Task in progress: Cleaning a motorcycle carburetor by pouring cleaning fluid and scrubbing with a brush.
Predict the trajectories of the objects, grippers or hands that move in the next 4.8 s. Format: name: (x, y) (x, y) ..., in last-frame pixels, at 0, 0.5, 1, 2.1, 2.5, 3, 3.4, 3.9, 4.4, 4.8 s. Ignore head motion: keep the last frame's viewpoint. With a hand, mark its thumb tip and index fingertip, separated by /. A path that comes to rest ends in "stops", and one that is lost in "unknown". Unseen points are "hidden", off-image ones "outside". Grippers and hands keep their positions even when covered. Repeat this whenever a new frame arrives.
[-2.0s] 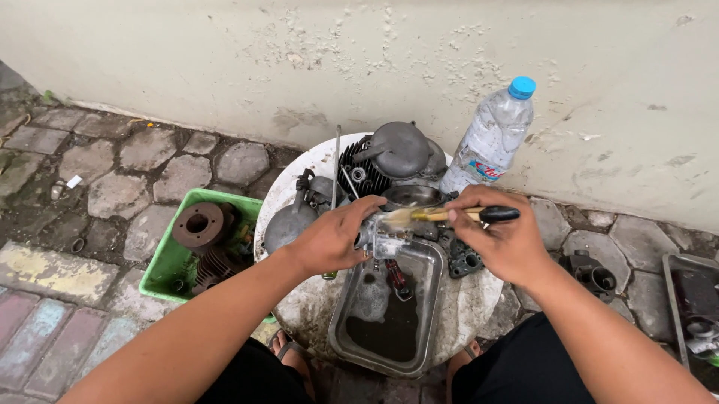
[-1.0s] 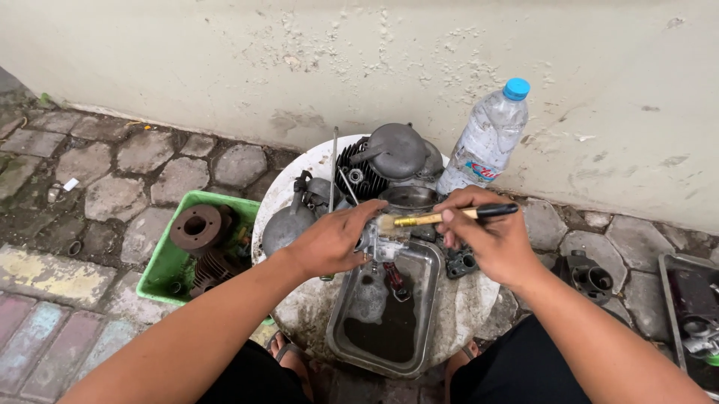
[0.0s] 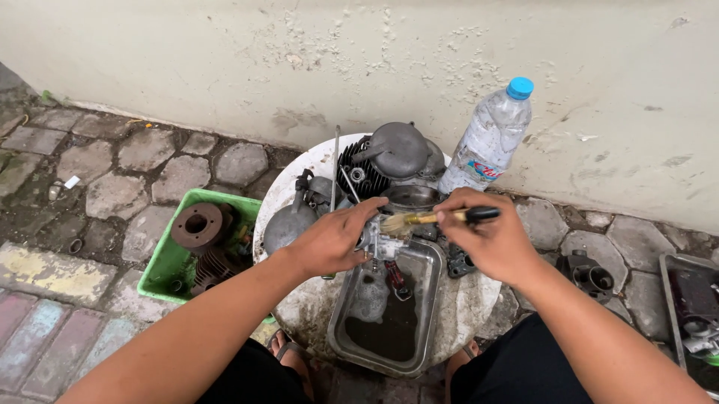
right hand: (440, 218)/(432, 219) (441, 223)/(436, 223) (442, 223)/(434, 224) (447, 210)/(445, 214) (451, 207)/(448, 212) (446, 209)/(443, 215) (448, 209)/(446, 213) (445, 212)/(444, 213) (444, 210)/(443, 213) (451, 206)/(448, 211)

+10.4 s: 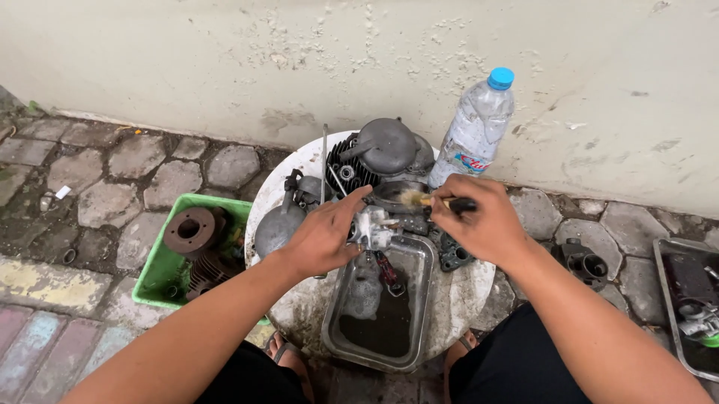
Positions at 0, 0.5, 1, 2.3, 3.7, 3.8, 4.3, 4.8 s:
wooden brush with black-tipped handle: (437, 202) (433, 214) (425, 211) (427, 199) (432, 205) (424, 203) (424, 212) (425, 209)
silver carburetor with red attachment: (372, 228) (362, 211) (366, 212) (365, 207) (363, 210) (363, 201) stops
left hand: (358, 240)/(367, 185) (358, 231)/(358, 176) (354, 229)/(363, 184) (357, 225)/(362, 178) stops

